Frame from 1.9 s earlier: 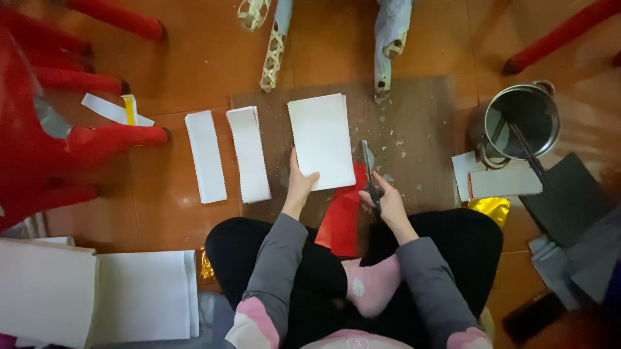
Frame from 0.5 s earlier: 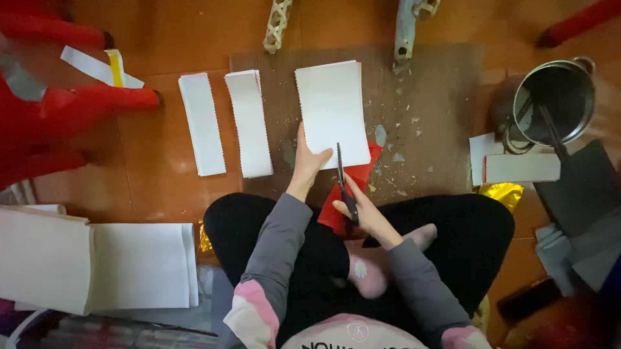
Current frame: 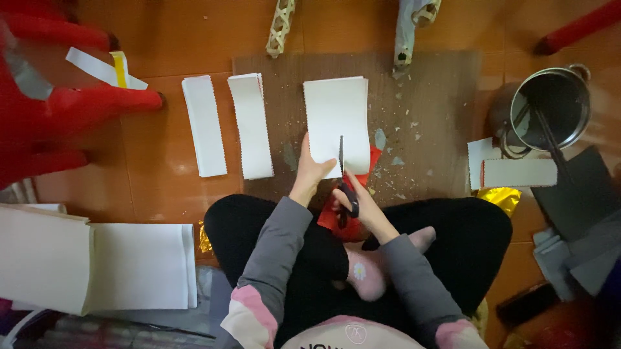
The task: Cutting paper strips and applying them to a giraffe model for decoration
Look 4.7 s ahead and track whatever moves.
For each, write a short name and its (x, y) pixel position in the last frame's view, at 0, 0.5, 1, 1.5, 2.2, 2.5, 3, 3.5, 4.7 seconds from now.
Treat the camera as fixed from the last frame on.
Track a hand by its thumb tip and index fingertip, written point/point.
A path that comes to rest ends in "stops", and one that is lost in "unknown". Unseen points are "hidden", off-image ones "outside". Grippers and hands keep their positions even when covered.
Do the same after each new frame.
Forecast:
black-handled scissors: (344, 182) (341, 192) (338, 183) (335, 174) (333, 161) (336, 149) (335, 149) (428, 135) (439, 143)
white paper stack with zigzag edge: (337, 126) (326, 135) (322, 142) (321, 147) (322, 151) (318, 152) (318, 146) (239, 134) (244, 129)
left hand: (336, 162)/(307, 134) (320, 144)/(297, 127) (317, 144)/(291, 119) (315, 145)/(292, 116) (318, 148)/(297, 119) (321, 150)/(301, 121) (322, 147)/(305, 118) (252, 122)/(224, 96) (256, 129)/(245, 120)
right hand: (331, 196)/(340, 171) (327, 205)/(333, 177) (325, 197)/(335, 168) (326, 187)/(336, 158) (318, 171)/(334, 146) (324, 159)/(335, 136) (320, 154)/(335, 129) (408, 162)/(419, 144) (342, 159)/(354, 148)

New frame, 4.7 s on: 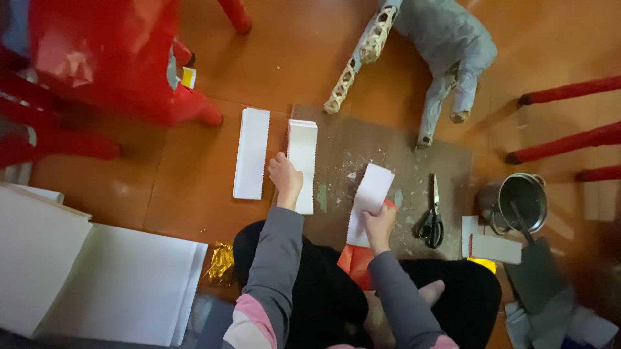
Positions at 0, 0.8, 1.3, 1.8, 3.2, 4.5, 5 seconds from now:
white paper stack with zigzag edge: (303, 167) (300, 168) (303, 164) (329, 176) outside stops
long white zigzag-edged paper strip: (251, 153) (251, 153) (251, 153) (262, 151) (473, 336) outside outside
left hand: (292, 171)/(284, 160) (293, 161)/(285, 157) (298, 166)/(291, 155) (255, 169)/(243, 154) (403, 327)/(412, 287) outside (357, 280)/(356, 264)
right hand: (362, 214)/(374, 207) (312, 171)/(319, 163) (308, 170)/(310, 167) (330, 188)/(333, 174) (482, 299)/(496, 266) (403, 278)/(411, 274) unknown

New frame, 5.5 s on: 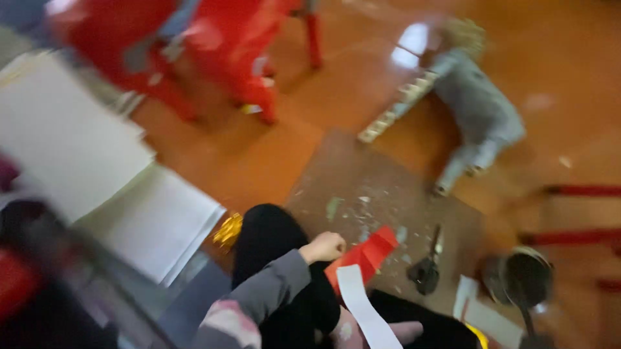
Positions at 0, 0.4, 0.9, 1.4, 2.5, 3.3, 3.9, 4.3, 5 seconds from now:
long white zigzag-edged paper strip: (366, 312) outside stops
woven giraffe model with grey paper: (475, 99) (475, 99) (474, 106) (495, 180) (397, 158) (384, 142) stops
large dark grey paper sheet: outside outside outside outside (504, 339) outside (407, 343) (397, 340) (435, 294)
left hand: (340, 253)/(341, 255) (346, 253)/(341, 250) (352, 261)/(353, 246) (336, 251)/(333, 250) (319, 206)/(327, 220) (333, 281)/(332, 287) (367, 294)/(375, 283) (363, 284)/(369, 286) (376, 279)/(375, 288)
right hand: (482, 338)/(490, 321) (499, 166)/(479, 162) (437, 183)/(432, 179) outside outside outside (461, 331)/(460, 326) (472, 344)/(470, 335) (424, 339)/(452, 318)

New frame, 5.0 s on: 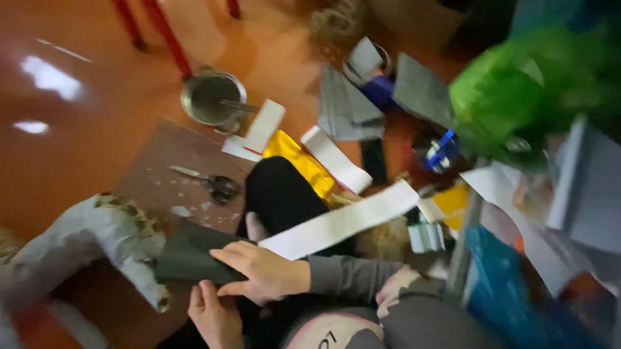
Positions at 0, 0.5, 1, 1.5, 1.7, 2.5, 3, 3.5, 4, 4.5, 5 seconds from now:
black-handled scissors: (210, 181) (210, 181) (210, 181) (210, 181) (210, 181) (210, 181) (210, 181) (210, 181) (214, 177) (230, 283) (220, 292)
large dark grey paper sheet: (199, 254) (181, 288) (181, 288) (187, 295) (187, 298) outside (148, 346) (109, 307) (42, 292) (85, 282) (98, 284)
left hand: (205, 283)/(214, 287) (220, 265)/(215, 255) (220, 274)/(225, 278) (209, 288)/(210, 279) (212, 290)/(214, 285) outside outside outside outside outside outside
right hand: (224, 295)/(213, 253) (233, 268)/(215, 248) (226, 251)/(208, 240) (238, 247)/(223, 239) (238, 260)/(222, 249) (222, 247)/(217, 240) (218, 238)/(207, 234) (211, 168)/(208, 164) (216, 184)/(212, 163) (250, 311)/(219, 287) (239, 330)/(210, 292)

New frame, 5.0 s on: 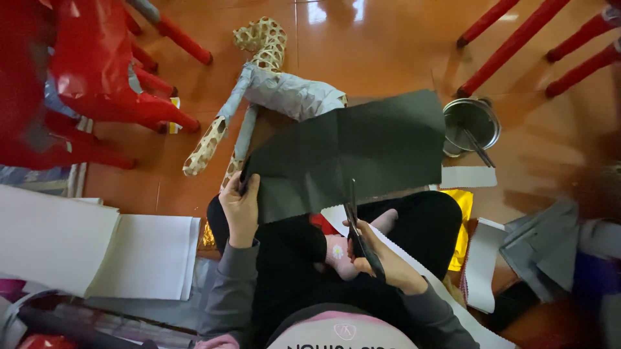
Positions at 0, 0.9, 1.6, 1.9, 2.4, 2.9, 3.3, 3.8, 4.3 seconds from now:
black-handled scissors: (357, 233) (351, 234) (350, 231) (352, 223) (342, 230) (341, 248) (337, 243) (372, 211) (384, 151)
large dark grey paper sheet: (342, 155) (330, 177) (327, 192) (330, 196) (317, 207) (304, 229) (303, 231) (332, 221) (348, 172)
left hand: (257, 178)/(254, 173) (256, 182)/(254, 174) (259, 189)/(261, 192) (266, 199)/(266, 201) (263, 206)/(227, 173) (306, 191)/(301, 188) (310, 196)/(310, 196) (353, 178)/(351, 182) (370, 132)/(370, 137)
right hand: (355, 267)/(341, 224) (345, 262)/(339, 235) (345, 251)/(340, 227) (341, 249)/(340, 216) (329, 253)/(341, 221) (329, 274)/(329, 239) (324, 271)/(332, 235) (350, 239)/(362, 196) (373, 174)/(378, 148)

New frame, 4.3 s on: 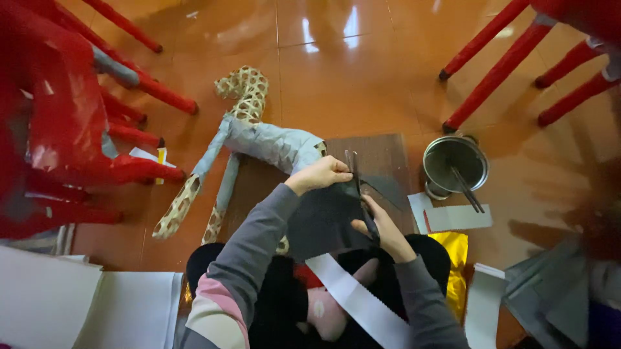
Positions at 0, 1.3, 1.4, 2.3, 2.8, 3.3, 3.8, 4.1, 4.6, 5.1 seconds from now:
black-handled scissors: (362, 199) (396, 200) stops
large dark grey paper sheet: (325, 221) (388, 254) (483, 255) (547, 330) stops
small dark grey paper piece: (385, 192) (385, 192) (385, 192) (323, 148) (322, 147) (323, 134) (231, 235) outside outside (256, 299)
left hand: (347, 178)/(348, 182) (300, 229)/(303, 220) (283, 226)/(278, 212) (289, 259)/(305, 259) (305, 257)/(310, 254) (307, 258)/(314, 256) (343, 271)/(335, 234) (318, 281)/(328, 257) (309, 288)/(323, 270) (278, 255)/(294, 237)
right hand: (350, 224)/(357, 194) (408, 270)/(409, 274) (470, 285)/(481, 276) (342, 207)/(352, 193) (349, 197)/(354, 189) (381, 182)/(382, 188) (348, 254)/(356, 259) (329, 270)/(329, 267) (317, 285)/(319, 280) outside

